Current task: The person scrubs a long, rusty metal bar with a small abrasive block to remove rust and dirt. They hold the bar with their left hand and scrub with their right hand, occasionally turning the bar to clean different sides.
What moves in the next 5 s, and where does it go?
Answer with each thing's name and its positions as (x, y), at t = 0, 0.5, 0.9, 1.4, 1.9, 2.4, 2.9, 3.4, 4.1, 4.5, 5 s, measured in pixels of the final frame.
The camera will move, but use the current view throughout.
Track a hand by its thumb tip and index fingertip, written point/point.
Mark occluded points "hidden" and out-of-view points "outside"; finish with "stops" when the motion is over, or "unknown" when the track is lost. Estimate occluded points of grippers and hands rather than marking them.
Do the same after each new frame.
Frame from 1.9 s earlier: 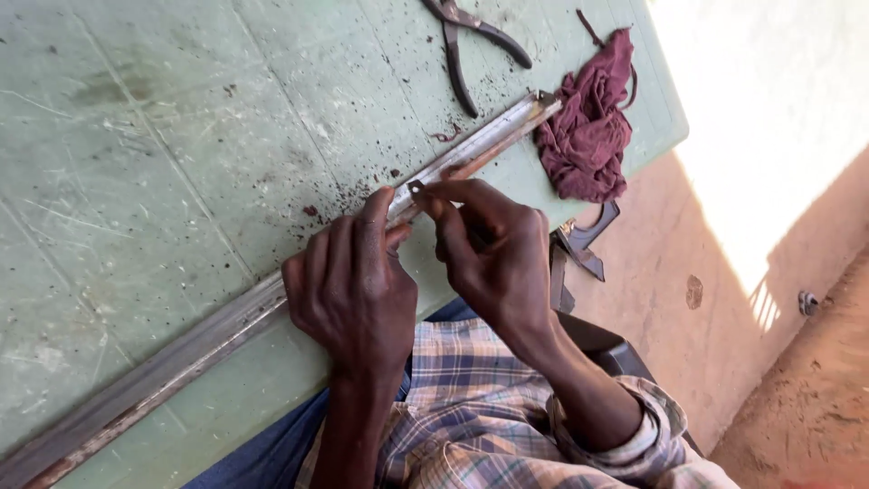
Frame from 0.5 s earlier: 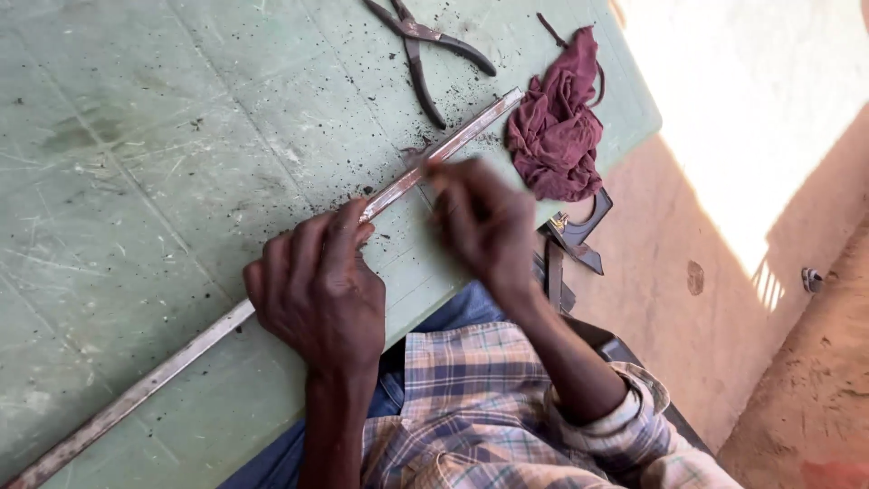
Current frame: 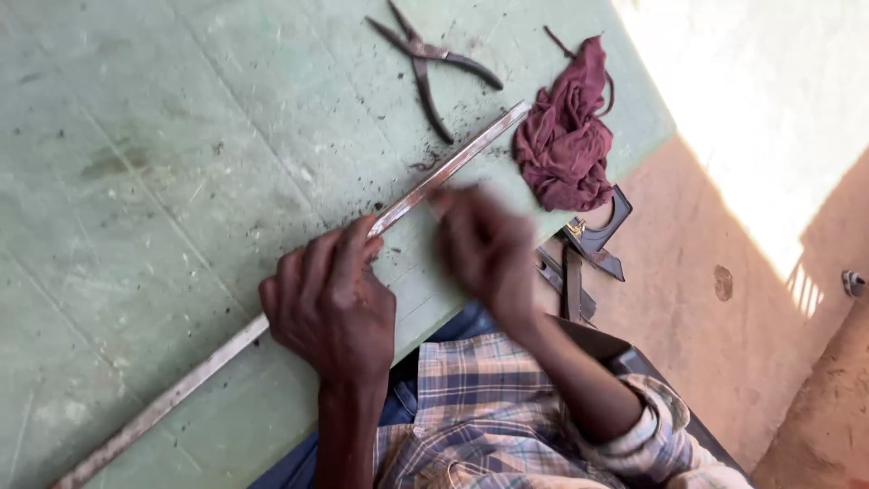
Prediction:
long rusty metal bar: (285, 307) (304, 296) (308, 290) (310, 294) (298, 298) (277, 319) (287, 303) (294, 294) stops
small abrasive block: (433, 194) (523, 105) (535, 98) (450, 170) (529, 170) (448, 195) (434, 182) (433, 185) (440, 185) (432, 193) (421, 195)
left hand: (357, 226)/(373, 217) (344, 243)/(378, 219) (337, 252)/(377, 218) (368, 243)/(374, 232) (373, 257)/(368, 232) (374, 253)/(368, 232) (374, 244)/(367, 226) stops
right hand: (454, 205)/(434, 209) (535, 107)/(524, 114) (546, 107)/(536, 108) (485, 174)/(458, 168) (535, 184)/(539, 161) (456, 202)/(451, 188) (440, 185)/(432, 176) (440, 186)/(431, 177) (448, 193)/(445, 178) (439, 201)/(430, 188) (422, 204)/(415, 193)

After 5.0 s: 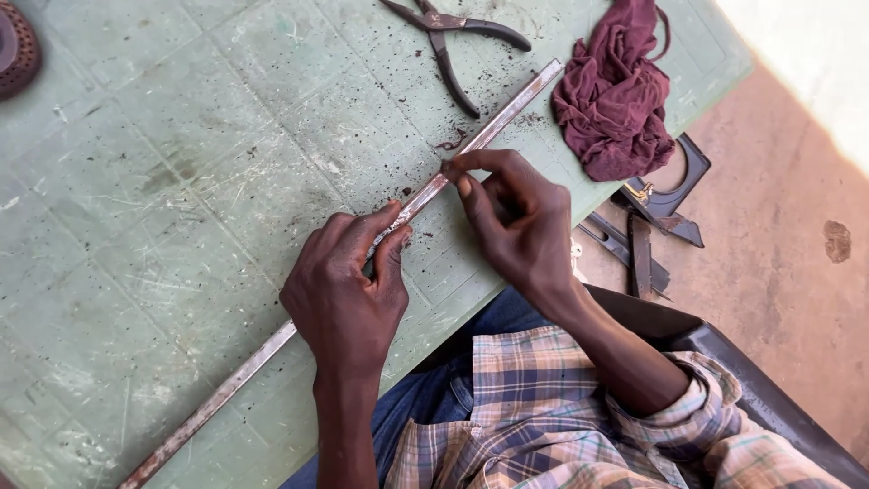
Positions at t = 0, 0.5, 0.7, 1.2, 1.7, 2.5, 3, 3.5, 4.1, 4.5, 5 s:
long rusty metal bar: (335, 283) (334, 283) (330, 288) (329, 291) (328, 291) (284, 311) (284, 320) (288, 330) (265, 359) (267, 371) (270, 362)
small abrasive block: (449, 170) (440, 179) (449, 177) (429, 193) (435, 188) (418, 189) (391, 210) (399, 210) (401, 219) (455, 187) (381, 247)
left hand: (405, 220)/(399, 207) (407, 220)/(401, 207) (405, 220)/(400, 207) (405, 223)/(400, 209) (404, 222)/(399, 208) (389, 210)/(381, 196) (383, 214)/(378, 199) (406, 238)/(391, 211) (351, 283)/(349, 262) (366, 294)/(366, 276) (363, 295)/(360, 268)
right hand: (451, 179)/(443, 168) (441, 187)/(438, 179) (450, 187)/(443, 187) (435, 207)/(431, 208) (503, 116)/(491, 105) (434, 204)/(419, 207) (399, 225)/(390, 221) (415, 224)/(400, 215) (425, 227)/(416, 249) (471, 188)/(462, 175) (396, 267)/(387, 249)

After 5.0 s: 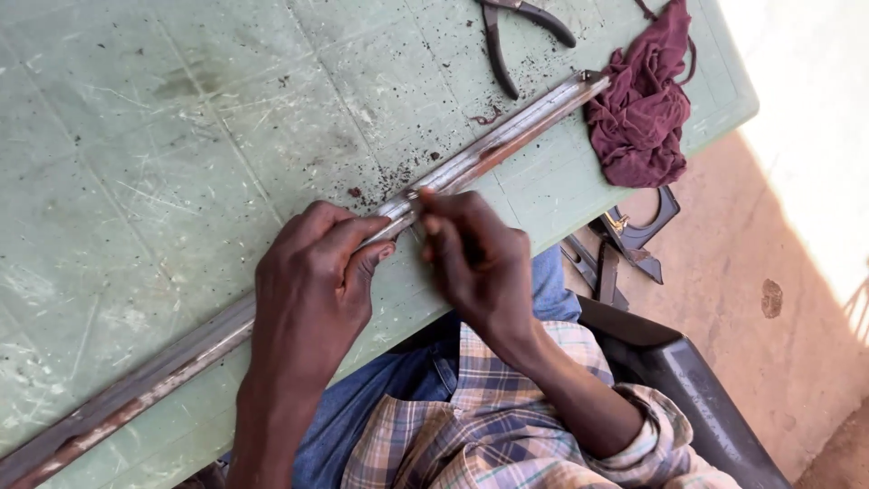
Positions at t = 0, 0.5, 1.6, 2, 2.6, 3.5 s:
long rusty metal bar: (278, 299) (265, 302) (292, 304) (307, 298) (323, 280) (320, 284)
small abrasive block: (417, 198) (492, 130) (552, 144) (537, 147) (502, 172) (515, 175)
left hand: (385, 246)/(386, 219) (377, 234)/(381, 217) (396, 255)/(397, 234) (392, 250)/(401, 241) stops
right hand: (430, 220)/(420, 203) (504, 138)/(495, 131) (572, 162)/(559, 143) (558, 158)/(536, 147) (517, 184)/(502, 193) (530, 181)/(521, 175)

